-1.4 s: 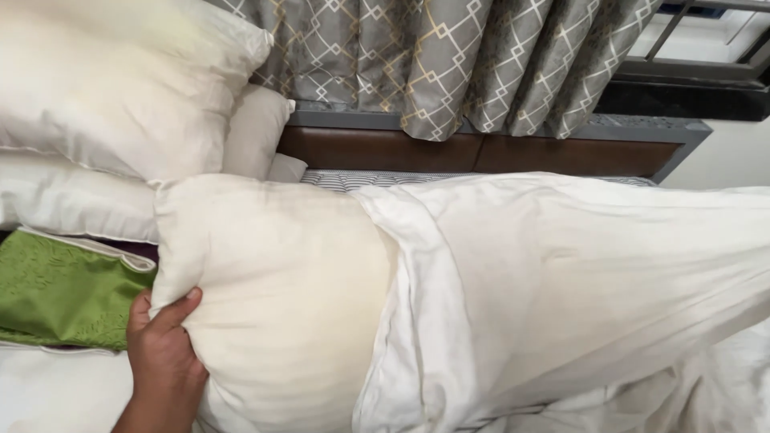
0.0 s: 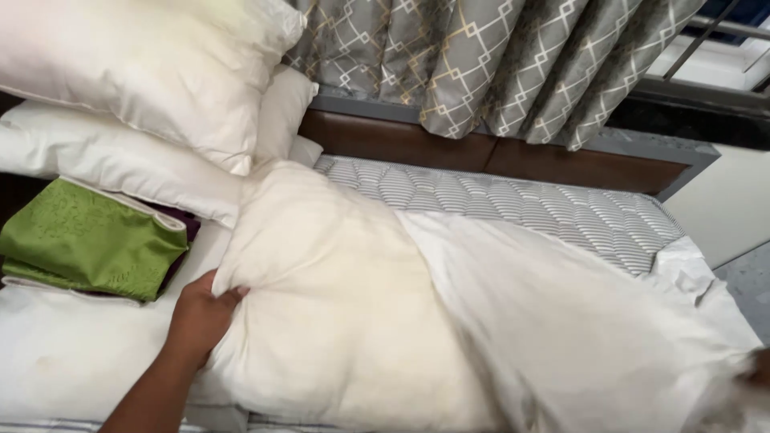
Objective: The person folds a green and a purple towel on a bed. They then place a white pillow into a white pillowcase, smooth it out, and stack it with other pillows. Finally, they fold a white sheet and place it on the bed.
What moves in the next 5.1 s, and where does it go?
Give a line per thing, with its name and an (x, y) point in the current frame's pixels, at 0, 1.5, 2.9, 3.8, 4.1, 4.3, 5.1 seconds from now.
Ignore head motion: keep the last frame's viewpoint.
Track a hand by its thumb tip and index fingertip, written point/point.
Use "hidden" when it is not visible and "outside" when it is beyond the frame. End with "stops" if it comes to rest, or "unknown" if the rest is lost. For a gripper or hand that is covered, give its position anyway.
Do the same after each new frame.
long cream pillow: (403, 319) (411, 312) (428, 318) (425, 311) (432, 314) (435, 316) (466, 248)
white pillowcase: (596, 331) (647, 345) hidden (597, 268) (623, 301) (702, 331) (702, 331)
left hand: (244, 287)/(239, 270) (226, 256)/(232, 254) (272, 260)/(270, 263) (274, 264)/(273, 265) (282, 259)/(278, 263) (283, 260)/(280, 257) (305, 271)/(290, 214)
right hand: (701, 331)/(688, 296) (721, 322)/(735, 307) unknown

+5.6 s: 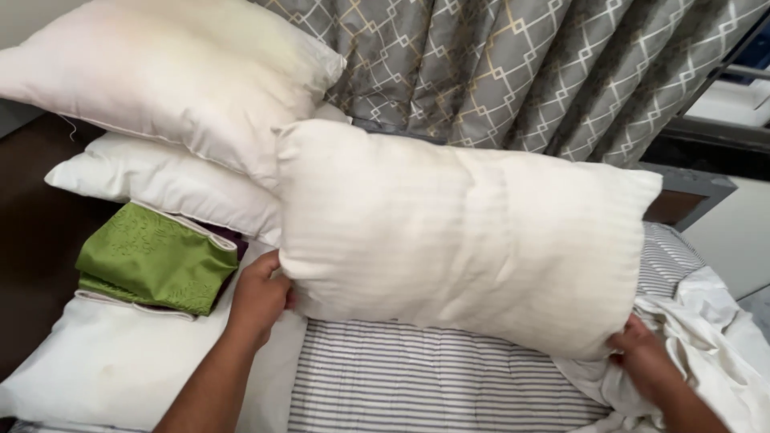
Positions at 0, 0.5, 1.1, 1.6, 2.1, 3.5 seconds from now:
long cream pillow: (463, 241) (482, 272) (464, 328) (464, 339) (476, 266) (454, 231)
left hand: (286, 278)/(294, 263) (212, 251)/(296, 249) (315, 287)/(289, 261) (329, 342)/(304, 340) (317, 266)/(322, 269) (334, 256)/(339, 214)
right hand: (609, 330)/(606, 308) (690, 293)/(619, 311) (725, 323)/(681, 323) (625, 387)/(623, 376) (619, 326)/(612, 318) (564, 291)/(566, 276)

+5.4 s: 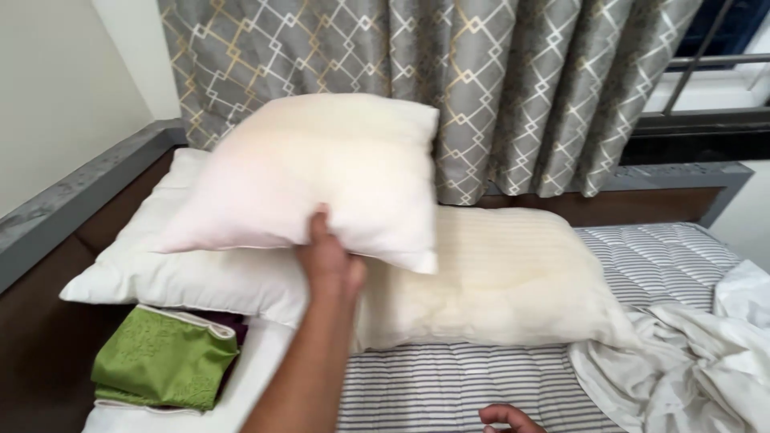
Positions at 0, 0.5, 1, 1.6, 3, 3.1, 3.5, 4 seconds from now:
pink-tinged square pillow: (319, 178) (497, 196) (501, 232) (528, 228) stops
white square pillow: (186, 265) (186, 265) (186, 265) (186, 265) (224, 216) (236, 210) (356, 194) (379, 206)
left hand: (323, 207)/(316, 199) (526, 225)/(499, 214) (528, 262)/(519, 266) (459, 267)/(435, 245) (174, 242)/(152, 237) (180, 232)/(165, 217) (309, 224)/(292, 208) (336, 244)/(303, 232)

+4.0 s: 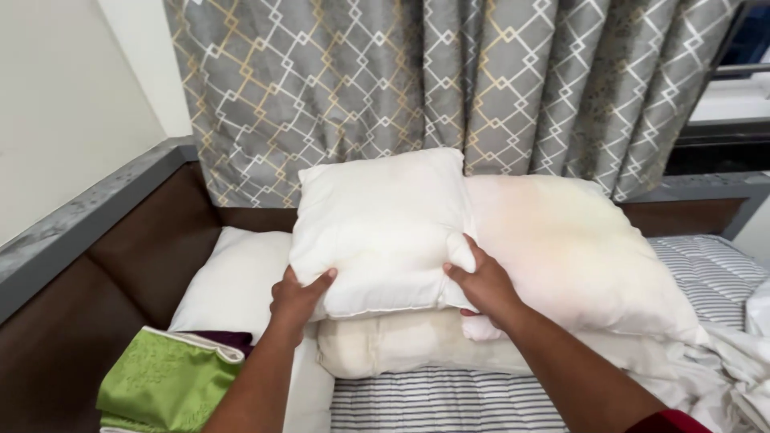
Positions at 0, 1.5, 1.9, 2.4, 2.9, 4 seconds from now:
white pillowcase: (728, 379) (728, 379) (728, 379) (728, 379) outside (487, 432)
white square pillow: (383, 235) (371, 250) (363, 251) (369, 243) stops
left hand: (337, 275)/(302, 262) (328, 327)/(291, 284) (330, 331)/(297, 288) (317, 334)/(298, 290) (314, 343)/(291, 299) (448, 342)/(449, 313)
right hand: (446, 266)/(464, 233) (432, 357)/(431, 306) (424, 362)/(425, 305) (532, 364)/(519, 346) outside/(762, 408) (502, 217)/(482, 234)

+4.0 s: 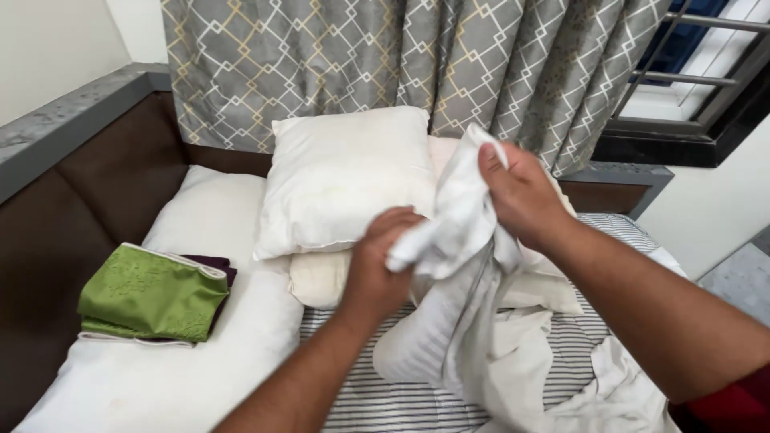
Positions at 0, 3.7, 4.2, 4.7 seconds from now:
white pillowcase: (463, 277) (442, 295) (428, 306) (446, 150)
left hand: (425, 254)/(429, 228) (107, 195)/(125, 183) (28, 162)/(39, 153) (180, 1)/outside

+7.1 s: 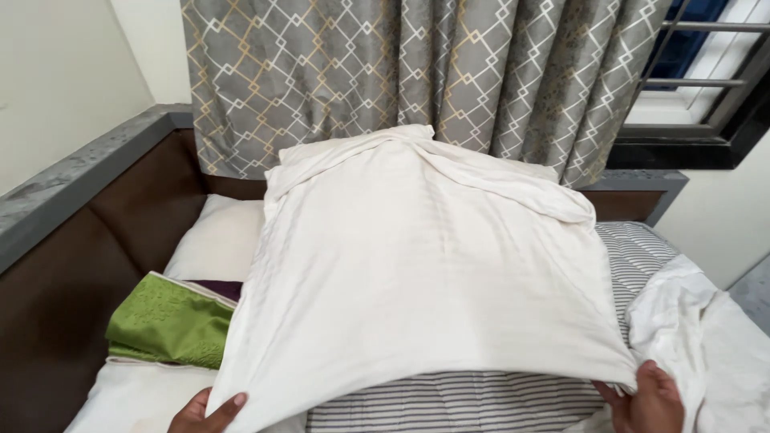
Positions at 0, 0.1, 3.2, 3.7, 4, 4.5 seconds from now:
white pillowcase: (427, 265) (424, 257) (436, 243) (437, 262) (432, 264) (424, 265)
left hand: (240, 395)/(235, 393) (236, 394)/(228, 391) (273, 137)/(255, 123) (248, 191)/(238, 182) (246, 245)/(241, 235) (279, 204)/(267, 180)
right hand: (643, 360)/(635, 357) (624, 351)/(614, 344) (643, 121)/(633, 128) (654, 195)/(640, 198) (646, 238)/(636, 244) (502, 208)/(495, 193)

